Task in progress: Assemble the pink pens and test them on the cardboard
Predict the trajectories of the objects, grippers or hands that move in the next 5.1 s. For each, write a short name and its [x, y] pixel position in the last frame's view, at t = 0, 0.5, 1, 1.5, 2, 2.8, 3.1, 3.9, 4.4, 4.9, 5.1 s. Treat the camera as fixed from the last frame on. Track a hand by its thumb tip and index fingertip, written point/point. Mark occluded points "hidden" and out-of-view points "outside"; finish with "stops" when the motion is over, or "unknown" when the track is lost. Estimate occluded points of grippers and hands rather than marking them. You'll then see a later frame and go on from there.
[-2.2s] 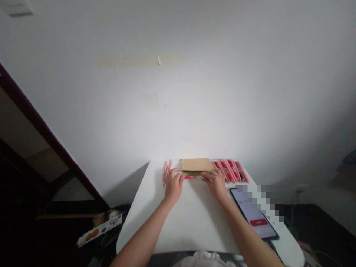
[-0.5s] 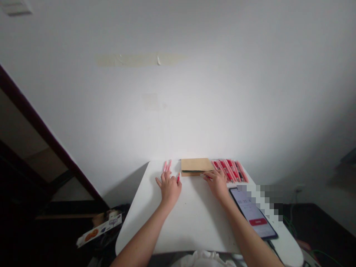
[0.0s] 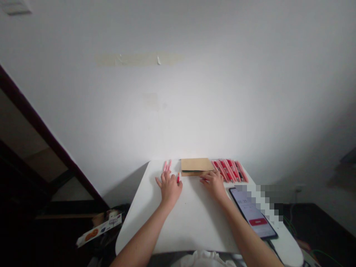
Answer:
small red pen tip: hidden hidden [190, 184] [190, 184] [185, 181] stops
left hand: [178, 182]/[177, 181] [186, 185]/[187, 182] [187, 186]/[188, 185] [188, 185]/[188, 184] [184, 182]/[184, 184] [182, 181]/[182, 181] [186, 185]/[186, 183] [190, 187]/[190, 185] [189, 186]/[189, 186] [186, 183]/[186, 184] [186, 183]/[186, 183]
right hand: [202, 179]/[200, 178] [199, 183]/[196, 181] [197, 184]/[195, 182] [197, 184]/[195, 182] [202, 181]/[199, 179] [201, 181]/[199, 179] [199, 184]/[196, 181] stops

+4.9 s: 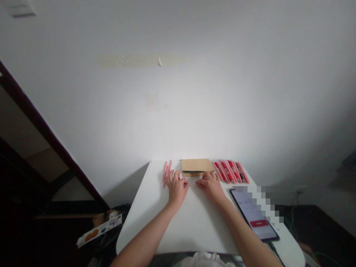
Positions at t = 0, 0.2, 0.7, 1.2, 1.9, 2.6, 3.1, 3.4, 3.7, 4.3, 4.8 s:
pink pen barrel with red grip: [180, 177] hidden hidden hidden [179, 179] [180, 177] [186, 182] [188, 183] [188, 182] [184, 180] [183, 179]
left hand: [186, 183]/[187, 184] [187, 183]/[187, 184] [187, 183]/[187, 183] [182, 181]/[182, 179] [179, 179]/[178, 182] [179, 178]/[178, 180] [187, 182]/[187, 182] [188, 182]/[188, 182] [187, 182]/[187, 182] [184, 180]/[184, 180] [184, 179]/[183, 179]
right hand: [199, 185]/[196, 183] [200, 184]/[194, 183] [200, 185]/[192, 184] [200, 185]/[195, 182] [200, 184]/[193, 181] [201, 182]/[196, 179] [201, 179]/[196, 175] [200, 180]/[197, 180] [201, 179]/[199, 179] [206, 177]/[203, 178] [207, 177]/[204, 178]

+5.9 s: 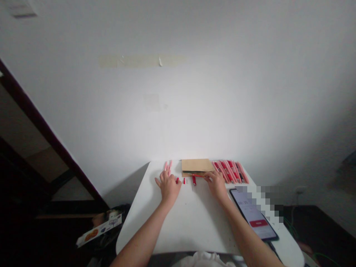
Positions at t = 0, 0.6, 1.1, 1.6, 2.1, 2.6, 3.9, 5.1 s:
pink pen barrel with red grip: [177, 179] [177, 180] [178, 181] [178, 182] [179, 182] [179, 182] [185, 182] [179, 179]
left hand: [177, 181]/[176, 182] [178, 181]/[176, 181] [184, 181]/[185, 179] [182, 181]/[182, 182] [181, 181]/[181, 184] [181, 182]/[181, 184] [186, 182]/[187, 182] [179, 182]/[178, 182]
right hand: [207, 175]/[203, 177] [206, 176]/[203, 178] [204, 178]/[202, 178] [204, 178]/[202, 179] [204, 178]/[202, 179] [204, 178]/[202, 179] [199, 181]/[197, 181] [203, 178]/[200, 176]

